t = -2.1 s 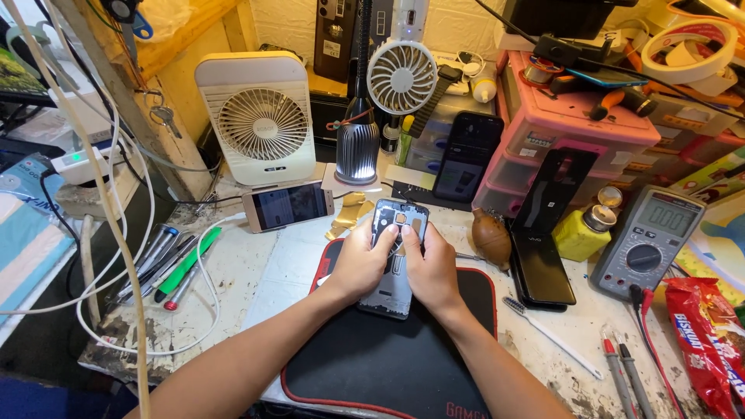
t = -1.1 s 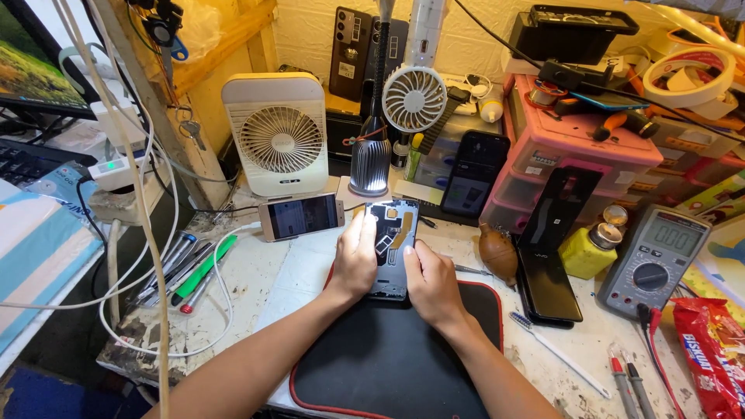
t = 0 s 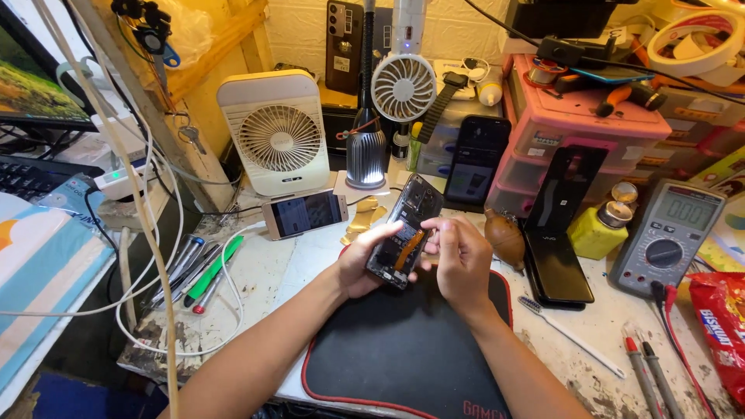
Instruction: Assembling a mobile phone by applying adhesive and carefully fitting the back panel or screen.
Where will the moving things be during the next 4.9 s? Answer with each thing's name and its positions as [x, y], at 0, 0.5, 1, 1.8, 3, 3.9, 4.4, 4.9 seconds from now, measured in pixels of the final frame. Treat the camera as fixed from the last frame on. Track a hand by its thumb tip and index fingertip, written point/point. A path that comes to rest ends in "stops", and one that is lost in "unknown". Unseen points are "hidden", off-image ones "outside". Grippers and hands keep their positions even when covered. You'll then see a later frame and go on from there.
opened smartphone with orange flex cable: [404, 232] [407, 232] [407, 234] [408, 232] [433, 251] [412, 319] [424, 319] [424, 319]
silver precision screwdriver: [475, 258] [475, 258] [475, 258] [475, 258] [475, 258] [475, 258] [443, 255] [439, 253]
metal tweezers: hidden hidden hidden hidden [361, 270] [368, 272] [343, 232] [338, 240]
left hand: [406, 218]/[426, 228] [384, 213]/[429, 225] [389, 217]/[425, 228] [390, 214]/[426, 227] [387, 238]/[379, 241] [359, 277]/[352, 276] [344, 246]/[332, 247] [342, 260]/[326, 261]
right hand: [446, 222]/[423, 229] [448, 231]/[447, 210] [415, 248]/[446, 206] [422, 239]/[448, 197] [421, 255]/[423, 229] [420, 352]/[403, 287] [455, 265]/[455, 256] [455, 261]/[454, 263]

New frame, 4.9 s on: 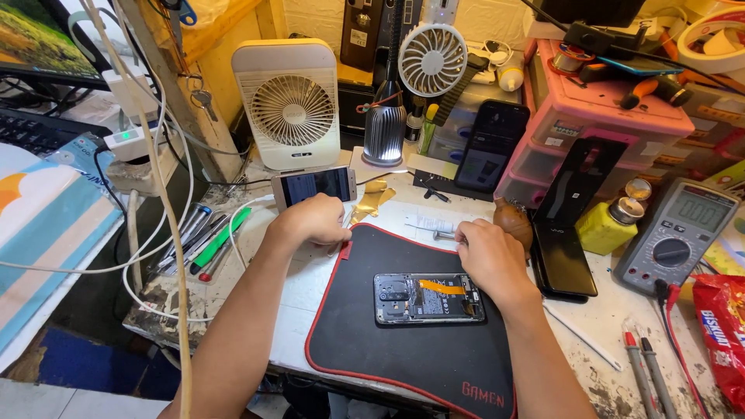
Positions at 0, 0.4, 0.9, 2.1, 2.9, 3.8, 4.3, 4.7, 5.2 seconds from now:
silver precision screwdriver: [449, 236] [447, 243] [463, 204] [473, 215] [501, 207] [505, 215] [506, 210] [489, 206] [453, 218]
metal tweezers: [350, 216] [345, 222] [339, 230] stops
left hand: [350, 237]/[333, 238] [341, 238]/[331, 242] [352, 200]/[347, 202] [416, 226]/[420, 231] [421, 233]/[425, 228] [398, 232]/[411, 208] [401, 234]/[411, 206] [408, 240]/[428, 215] [366, 193]/[368, 196]
right hand: [463, 246]/[462, 248] [463, 247]/[459, 250] [461, 221]/[466, 217] [458, 211]/[487, 194] [492, 212]/[509, 195] [497, 213]/[518, 193] [503, 205]/[526, 195] [485, 203]/[510, 198] [452, 217]/[467, 207]

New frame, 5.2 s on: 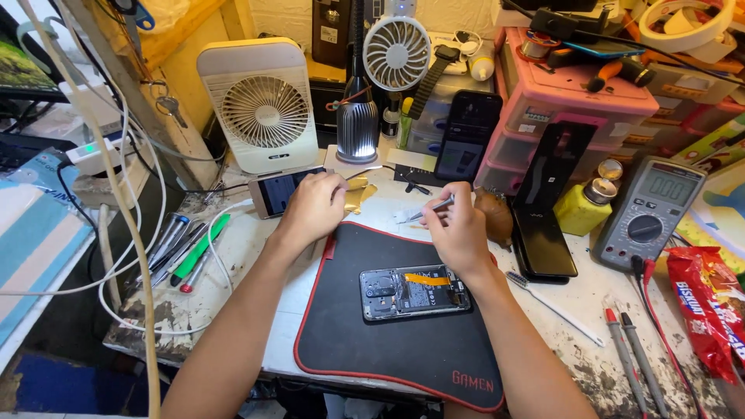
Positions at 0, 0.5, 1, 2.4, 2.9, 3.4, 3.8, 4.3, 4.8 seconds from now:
silver precision screwdriver: [428, 209] [456, 194] [489, 183] [405, 206] [390, 189] [376, 174] [391, 203] [400, 225] [401, 233]
left hand: [343, 190]/[345, 193] [346, 189]/[347, 192] [324, 173]/[319, 163] [378, 216]/[384, 211] [366, 201]/[373, 205] [357, 190]/[357, 201] [366, 206]/[364, 213] [375, 217]/[378, 219] [378, 215]/[381, 212]
right hand: [429, 208]/[443, 197] [455, 192]/[473, 184] [485, 179]/[510, 167] [452, 194]/[451, 176] [524, 171]/[527, 155] [452, 197]/[446, 189] [431, 226]/[424, 220] [460, 203]/[460, 205] [521, 186]/[554, 178]

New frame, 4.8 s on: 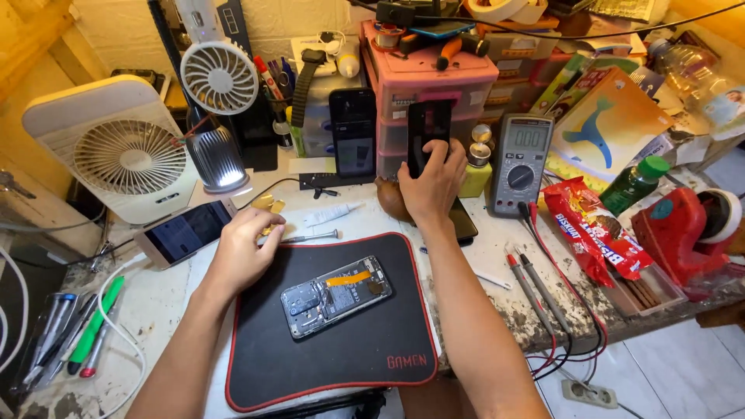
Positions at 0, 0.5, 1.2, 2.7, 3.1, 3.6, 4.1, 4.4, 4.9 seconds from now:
black phone back panel: [428, 135] [276, 214] [266, 232] [267, 236] [266, 241] [269, 240] [261, 232] [259, 235] [266, 238]
left hand: [281, 228]/[284, 223] [292, 234]/[270, 183] [266, 205]/[252, 185] [268, 213]/[248, 188] [266, 214]/[245, 189] [272, 216]/[251, 190] [256, 204]/[247, 185] stops
right hand: [406, 165]/[428, 151] [289, 248]/[296, 223] [474, 153]/[490, 143] [514, 183]/[523, 170] [513, 183]/[523, 179] [516, 175]/[523, 190] [337, 320]/[318, 273] [331, 323]/[309, 270] [341, 314]/[329, 257]

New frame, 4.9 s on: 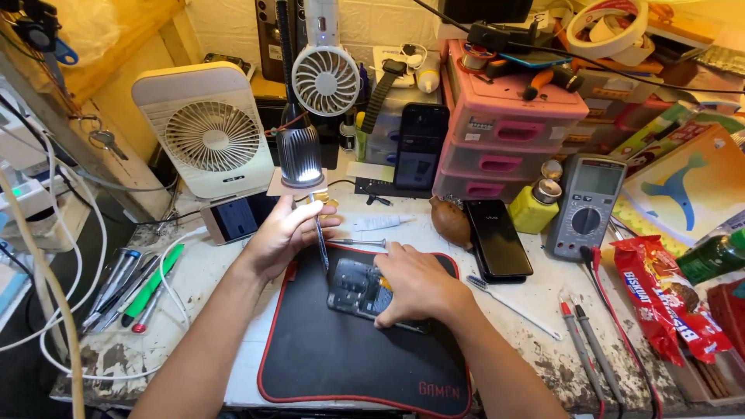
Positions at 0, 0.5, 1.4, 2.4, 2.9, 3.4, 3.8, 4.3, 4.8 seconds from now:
opened smartphone with orange flex cable: [375, 296] [393, 270] [389, 291] [387, 289] [406, 304] [413, 310] [412, 313] [408, 319] [404, 298]
black phone back panel: [320, 236] [328, 237] [329, 238] [329, 257] [361, 291] [359, 291] [359, 291] [371, 281] [368, 242]
left hand: [319, 205]/[313, 185] [332, 212]/[322, 187] [335, 216]/[323, 186] [353, 248]/[334, 186] [390, 273]/[386, 218] [417, 130]/[398, 141] [407, 177]/[386, 183] [364, 322]/[370, 250] [373, 269]/[376, 206]
right hand: [381, 329]/[377, 268] [395, 253]/[398, 255] [396, 155]/[425, 133] [371, 302]/[390, 247] [395, 320]/[409, 281] [397, 317]/[412, 277] [394, 325]/[409, 270] [390, 339]/[399, 245] [391, 295]/[412, 239]

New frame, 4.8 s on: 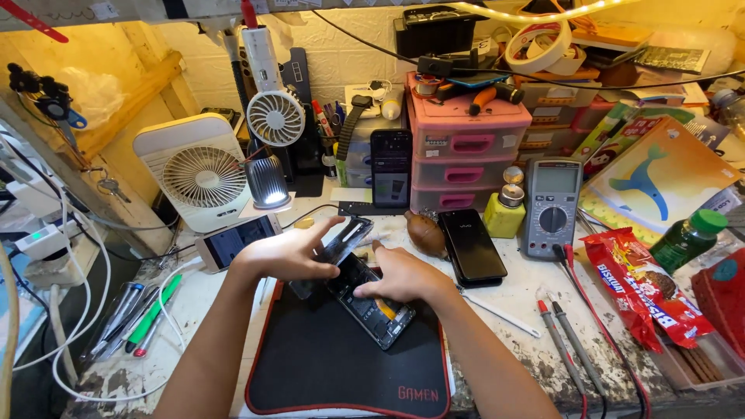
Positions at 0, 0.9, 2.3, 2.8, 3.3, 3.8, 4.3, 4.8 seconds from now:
opened smartphone with orange flex cable: [370, 301] [381, 224] [373, 233] stops
black phone back panel: [333, 253] [339, 232] [349, 238] stops
left hand: [336, 276]/[340, 221] [337, 234]/[338, 207] [348, 253]/[346, 210] stops
right hand: [353, 297]/[377, 248] [384, 224]/[387, 223] [380, 230]/[383, 225] [379, 231]/[382, 226] [379, 231]/[382, 228] [378, 231]/[379, 228] stops

